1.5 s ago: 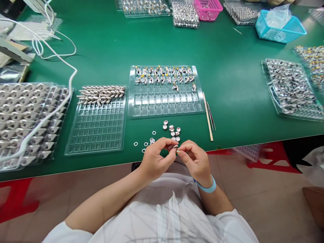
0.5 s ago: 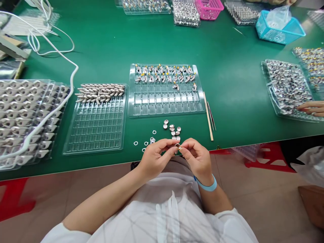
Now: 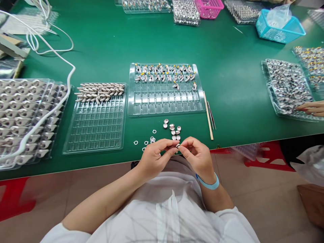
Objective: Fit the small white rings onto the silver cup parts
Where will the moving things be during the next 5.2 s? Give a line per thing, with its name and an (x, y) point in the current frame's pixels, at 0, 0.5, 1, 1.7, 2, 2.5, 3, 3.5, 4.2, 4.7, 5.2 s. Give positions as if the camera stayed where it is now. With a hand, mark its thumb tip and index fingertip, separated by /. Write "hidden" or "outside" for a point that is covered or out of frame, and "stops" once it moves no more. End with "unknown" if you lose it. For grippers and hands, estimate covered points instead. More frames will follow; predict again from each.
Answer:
silver earbud assembly with cup: (178, 146) (177, 147) (176, 148) (173, 146) (175, 147) (177, 147) (177, 147) (175, 150) stops
left hand: (176, 150)/(180, 144) (175, 151)/(181, 146) (174, 150)/(178, 146) (173, 144)/(176, 143) (176, 145)/(178, 143) (177, 148)/(181, 146) (178, 151)/(182, 146) (174, 151)/(179, 148) (175, 151)/(177, 150) (176, 150)/(174, 153) (177, 149)/(174, 154)
right hand: (181, 147)/(181, 149) (180, 149)/(179, 149) (180, 149)/(178, 151) (173, 159)/(177, 149) (178, 156)/(177, 152) (180, 149)/(178, 145) (180, 149)/(179, 146) (178, 152)/(176, 148) (179, 152)/(175, 149) (179, 155)/(175, 147) (179, 156)/(175, 148)

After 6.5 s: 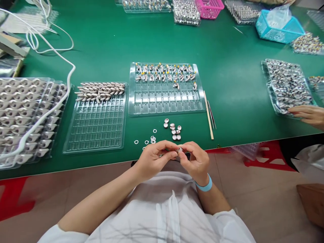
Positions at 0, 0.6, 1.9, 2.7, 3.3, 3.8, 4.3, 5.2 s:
left hand: (176, 152)/(179, 149) (172, 154)/(180, 151) stops

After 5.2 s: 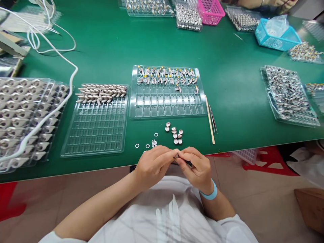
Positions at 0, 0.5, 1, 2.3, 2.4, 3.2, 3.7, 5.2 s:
left hand: (172, 157)/(180, 154) (171, 158)/(182, 154) (172, 158)/(177, 156) (171, 161)/(179, 161) (171, 161)/(179, 160) (169, 159)/(178, 159) (174, 154)/(178, 153) (179, 158)/(177, 163)
right hand: (179, 159)/(177, 158) (178, 158)/(174, 151) (178, 159)/(172, 150) (179, 164)/(174, 153) (179, 163)/(175, 152) (178, 161)/(173, 152) (180, 156)/(176, 147) (180, 163)/(176, 150)

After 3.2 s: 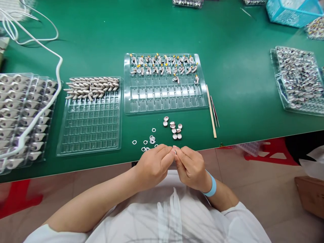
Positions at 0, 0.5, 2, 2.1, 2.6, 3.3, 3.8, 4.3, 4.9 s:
silver earbud assembly with cup: (175, 153) (177, 148) (176, 154) (176, 154) (175, 159) (174, 158) (174, 161) (173, 161) (163, 147)
left hand: (168, 155)/(177, 156) (173, 150)/(177, 149) (177, 155)/(175, 159) (177, 156)/(176, 159) (176, 161)/(173, 163) (175, 160)/(174, 163) (175, 162)/(173, 166) (175, 162)/(173, 165) (158, 148)/(161, 145)
right hand: (177, 157)/(171, 149) (179, 153)/(174, 143) (179, 160)/(173, 147) (179, 159)/(174, 147) (179, 164)/(171, 153) (177, 164)/(171, 153) (178, 167)/(172, 155) (177, 167)/(172, 154) (168, 153)/(162, 144)

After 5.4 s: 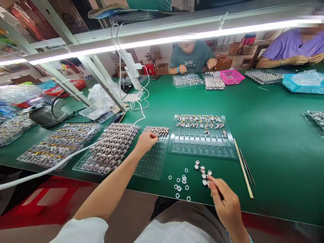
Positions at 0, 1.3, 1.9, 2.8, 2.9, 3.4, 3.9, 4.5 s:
silver earbud stem with yellow tab: (179, 125) (179, 125) (182, 125) (209, 198) (209, 196) (208, 195) (206, 196) (204, 201)
left hand: (157, 139)/(156, 140) (181, 123)/(180, 121) (183, 124)/(181, 123) (211, 202)/(211, 200) (209, 202)/(211, 197) (203, 196)/(207, 198) (201, 196)/(203, 201) (201, 197)/(202, 205)
right hand: (213, 187)/(206, 178) (212, 191)/(204, 182) (209, 191)/(203, 182) (211, 200)/(212, 202) (213, 199)/(213, 201) (212, 199)/(211, 201) (210, 199)/(210, 203) (206, 200)/(206, 205)

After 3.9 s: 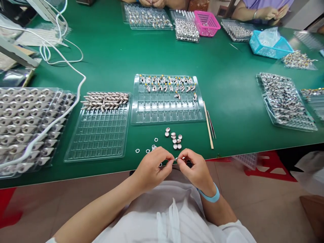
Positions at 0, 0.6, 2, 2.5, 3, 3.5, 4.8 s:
small silver cup: (167, 134) (167, 134) hidden (181, 159) (178, 155) (176, 157) (176, 160)

